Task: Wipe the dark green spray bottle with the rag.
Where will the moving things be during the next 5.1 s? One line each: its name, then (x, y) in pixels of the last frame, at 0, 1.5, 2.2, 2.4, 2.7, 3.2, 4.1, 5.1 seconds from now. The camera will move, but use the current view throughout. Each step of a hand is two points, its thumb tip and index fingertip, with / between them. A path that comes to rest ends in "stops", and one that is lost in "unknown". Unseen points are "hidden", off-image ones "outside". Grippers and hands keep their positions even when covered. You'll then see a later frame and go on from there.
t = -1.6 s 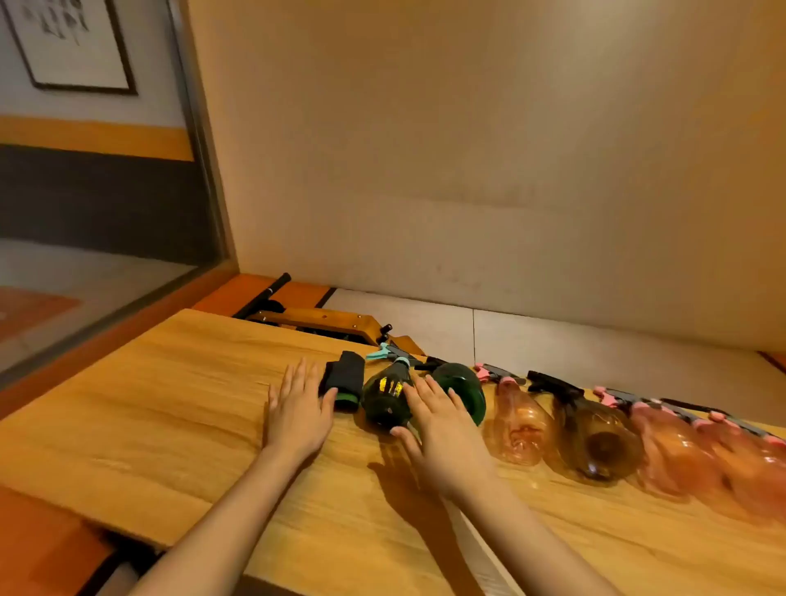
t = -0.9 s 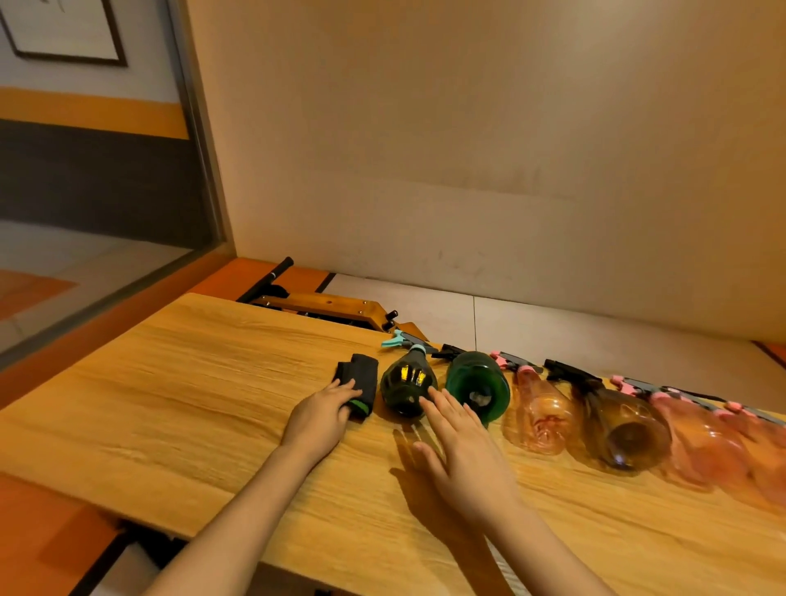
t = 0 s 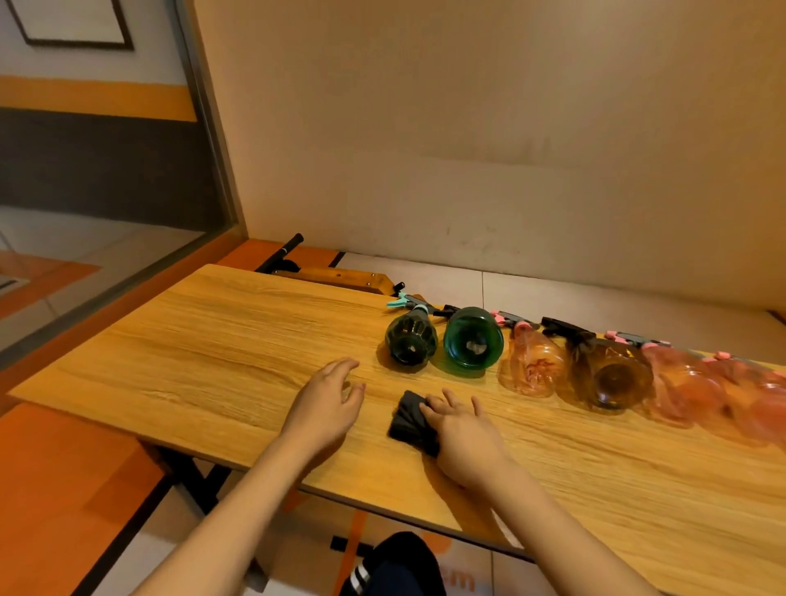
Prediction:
dark green spray bottle with teal trigger: (411, 337) (440, 403) (558, 408) (556, 409) (557, 411) (550, 407) (550, 412) (556, 415)
dark rag: (414, 423) (478, 385) (612, 368) (583, 390) (583, 460) (575, 457) (579, 454) (584, 455)
left hand: (362, 377)/(359, 352) (451, 435)/(419, 391) (580, 436)/(557, 392) (577, 432)/(559, 393) (571, 433)/(560, 399) (559, 431)/(557, 401) (546, 430)/(549, 384) (548, 434)/(552, 386)
right hand: (437, 430)/(418, 388) (469, 399)/(472, 361) (607, 385)/(618, 338) (586, 414)/(580, 363) (600, 477)/(585, 428) (601, 478)/(574, 435) (573, 474)/(573, 421) (580, 472)/(593, 429)

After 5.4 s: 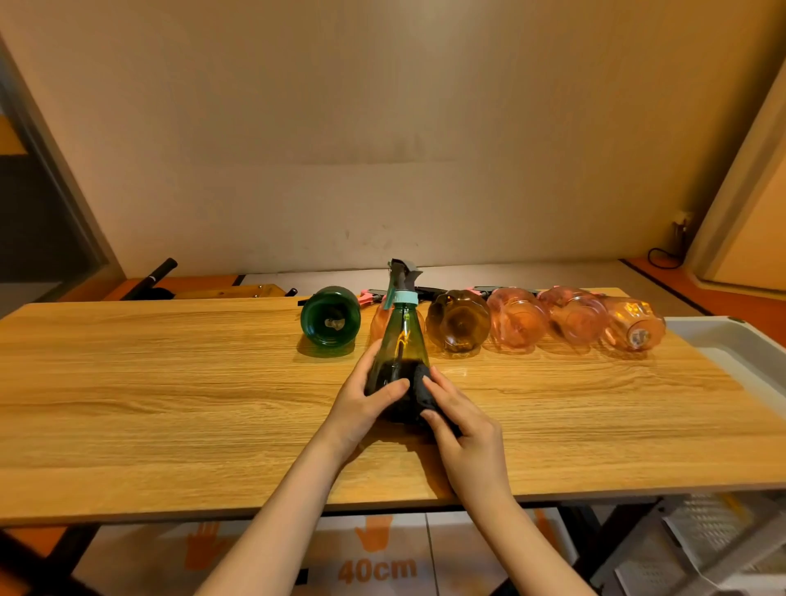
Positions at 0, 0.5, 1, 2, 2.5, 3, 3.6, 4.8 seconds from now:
dark green spray bottle with teal trigger: (402, 365) (394, 369) (403, 381) (396, 375) (396, 380) (396, 381) (387, 381) (387, 378)
dark rag: (424, 393) (410, 405) (421, 339) (421, 408) (425, 407) (404, 342) (409, 416) (402, 354)
left hand: (415, 383)/(402, 340) (396, 383)/(399, 353) (400, 389)/(401, 349) (401, 381)/(404, 357) (398, 384)/(390, 349) (393, 386)/(387, 344) (401, 388)/(394, 355) (390, 375)/(371, 333)
right hand: (425, 413)/(430, 368) (414, 421)/(406, 385) (422, 350)/(426, 311) (421, 429)/(427, 385) (426, 428)/(427, 383) (403, 361)/(403, 318) (409, 442)/(408, 393) (401, 368)/(404, 327)

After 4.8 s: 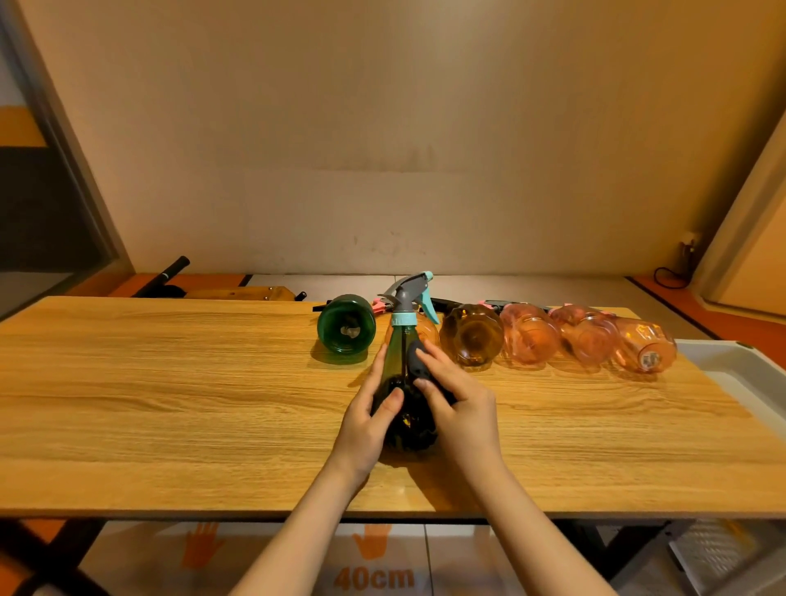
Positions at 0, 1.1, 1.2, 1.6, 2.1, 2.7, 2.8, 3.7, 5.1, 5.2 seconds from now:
dark rag: (420, 366) (432, 375) (432, 356) (428, 414) (431, 428) (435, 371) (433, 362) (433, 433) (427, 410) (430, 432)
left hand: (408, 386)/(390, 344) (413, 407)/(400, 350) (414, 410)/(401, 352) (411, 404)/(397, 348) (406, 399)/(394, 351) (417, 420)/(404, 357) (416, 419)/(403, 355) (398, 408)/(401, 367) (408, 407)/(390, 352) (406, 405)/(389, 352)
right hand: (418, 380)/(423, 340) (426, 390)/(436, 349) (425, 369)/(436, 330) (423, 436)/(435, 390) (417, 445)/(438, 396) (429, 385)/(441, 343) (427, 370)/(438, 329) (419, 445)/(435, 394) (423, 430)/(427, 383) (422, 452)/(433, 398)

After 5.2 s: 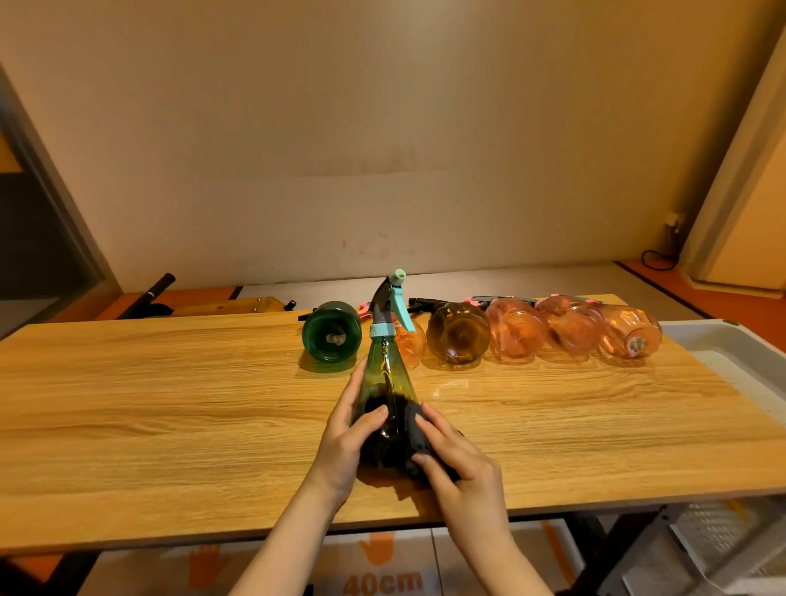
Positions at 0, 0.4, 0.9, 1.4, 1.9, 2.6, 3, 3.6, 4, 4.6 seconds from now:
dark rag: (419, 436) (422, 442) (423, 433) (414, 387) (406, 364) (414, 430) (409, 436) (417, 401) (415, 360) (418, 401)
left hand: (393, 411)/(374, 358) (376, 408)/(374, 363) (406, 426)/(385, 364) (378, 407)/(379, 366) (397, 423)/(378, 362) (385, 408)/(376, 365) (372, 402)/(367, 370) (393, 409)/(379, 358) stops
right hand: (412, 457)/(419, 402) (413, 460)/(422, 405) (413, 451)/(420, 403) (406, 405)/(412, 361) (401, 378)/(406, 336) (410, 446)/(417, 397) (405, 453)/(411, 402) (409, 418)/(410, 378) (405, 375)/(411, 335) (406, 421)/(414, 382)

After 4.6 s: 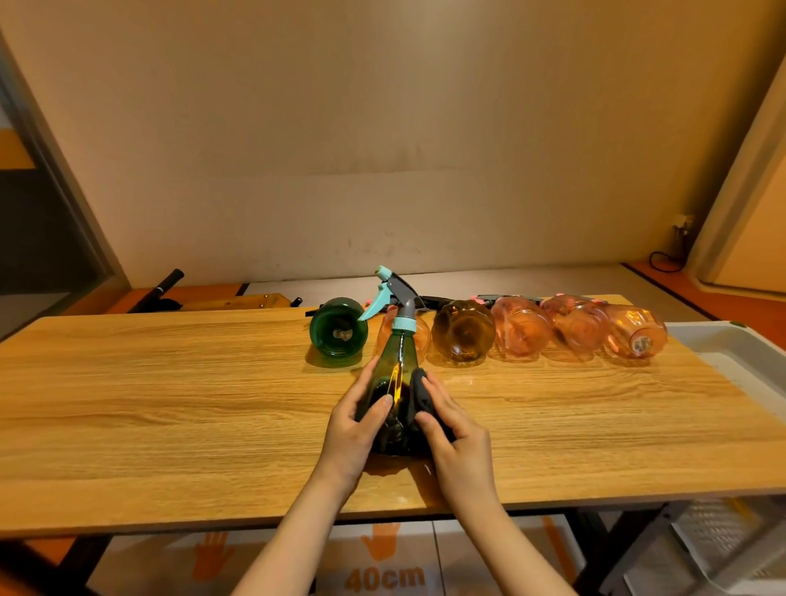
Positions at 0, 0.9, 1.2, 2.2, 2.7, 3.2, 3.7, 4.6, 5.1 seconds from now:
dark green spray bottle with teal trigger: (397, 394) (391, 396) (393, 404) (375, 399) (385, 404) (385, 404) (382, 403) (346, 416) (346, 417)
dark rag: (424, 396) (422, 427) (416, 372) (416, 442) (414, 408) (405, 366) (424, 435) (407, 423) (406, 419)
left hand: (396, 400)/(384, 355) (404, 407)/(389, 371) (403, 414)/(392, 366) (375, 395)/(381, 369) (399, 398)/(389, 371) (379, 392)/(384, 364) (392, 397)/(384, 370) (363, 394)/(341, 358) (370, 410)/(361, 374)
right hand: (412, 415)/(419, 376) (412, 446)/(421, 394) (413, 394)/(420, 348) (404, 464)/(394, 418) (412, 430)/(416, 382) (405, 383)/(407, 341) (423, 448)/(419, 399) (405, 429)/(403, 388) (401, 430)/(401, 387)

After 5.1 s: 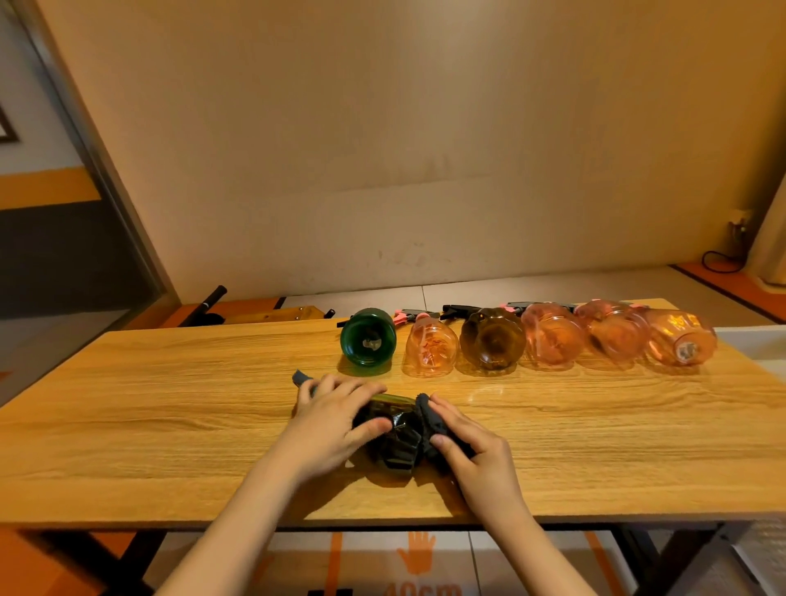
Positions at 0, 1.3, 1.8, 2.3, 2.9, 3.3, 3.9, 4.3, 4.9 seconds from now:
dark green spray bottle with teal trigger: (375, 424) (404, 400) (397, 385) (391, 385) (377, 379) (381, 381) (390, 386) (421, 413) (416, 445)
dark rag: (434, 426) (456, 389) (457, 384) (432, 360) (423, 364) (420, 366) (452, 394) (495, 417) (478, 416)
left hand: (397, 417)/(389, 382) (425, 439)/(413, 371) (409, 425)/(399, 364) (411, 417)/(399, 360) (401, 415)/(391, 362) (402, 422)/(393, 365) (401, 421)/(394, 364) (438, 457)/(424, 374) (411, 426)/(391, 363)
right hand: (429, 438)/(428, 394) (463, 397)/(452, 349) (457, 377)/(446, 344) (416, 372)/(411, 320) (417, 376)/(407, 329) (418, 377)/(405, 329) (445, 394)/(430, 352) (490, 394)/(483, 365) (470, 395)/(459, 372)

